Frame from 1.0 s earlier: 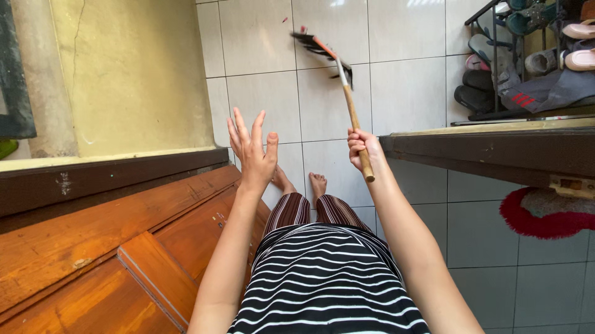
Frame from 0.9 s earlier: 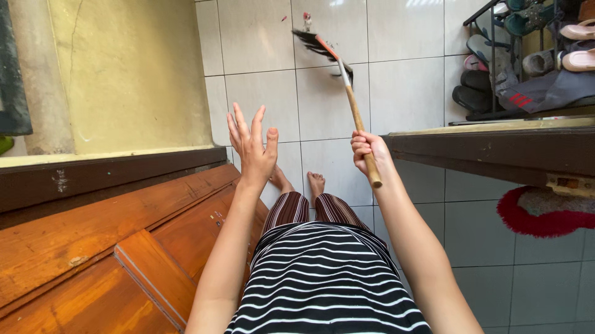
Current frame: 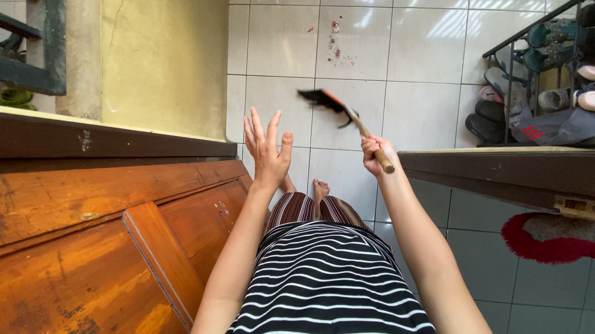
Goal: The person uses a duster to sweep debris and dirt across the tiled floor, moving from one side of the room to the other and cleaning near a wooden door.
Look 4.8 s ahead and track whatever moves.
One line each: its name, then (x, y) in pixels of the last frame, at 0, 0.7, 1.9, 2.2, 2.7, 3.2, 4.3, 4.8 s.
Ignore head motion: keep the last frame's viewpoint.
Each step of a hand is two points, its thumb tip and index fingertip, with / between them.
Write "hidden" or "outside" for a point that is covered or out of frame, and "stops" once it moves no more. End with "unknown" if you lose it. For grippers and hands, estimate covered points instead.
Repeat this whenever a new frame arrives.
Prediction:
broom with wooden handle and black bristles: (357, 122) (322, 154) (286, 145) (292, 129) (276, 73) (242, 107) (226, 59) (233, 54)
left hand: (290, 135)/(279, 114) (272, 136)/(259, 117) (230, 137)/(212, 122) (222, 126)/(206, 111) (196, 93)/(182, 79) (174, 67)/(159, 53) (168, 43)/(154, 28) (162, 32)/(148, 20)
right hand: (370, 136)/(366, 140) (348, 160)/(341, 165) (314, 138)/(304, 147) (320, 119)/(312, 127) (288, 97)/(278, 105) (266, 102)/(257, 107) (249, 69)/(242, 73) (258, 51)/(250, 56)

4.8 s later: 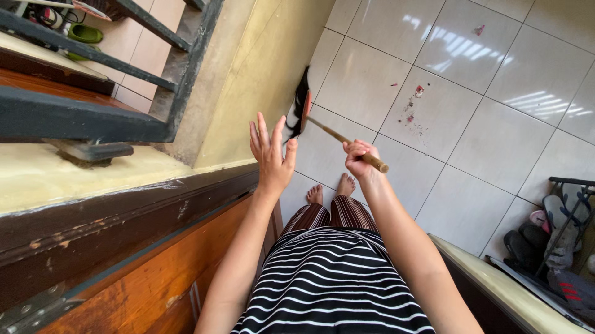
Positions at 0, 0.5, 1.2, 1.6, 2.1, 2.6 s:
broom with wooden handle and black bristles: (331, 133) (393, 115) (368, 126) (347, 136) (403, 133) (350, 146)
left hand: (294, 140)/(283, 118) (322, 129)/(311, 107) (349, 129)/(339, 105) (335, 132)/(325, 109) (331, 133)/(320, 111) (309, 136)/(296, 114)
right hand: (357, 140)/(347, 142) (422, 128)/(409, 126) (390, 159)/(383, 161) (374, 145)/(365, 147) (415, 148)/(406, 148) (381, 159)/(372, 160)

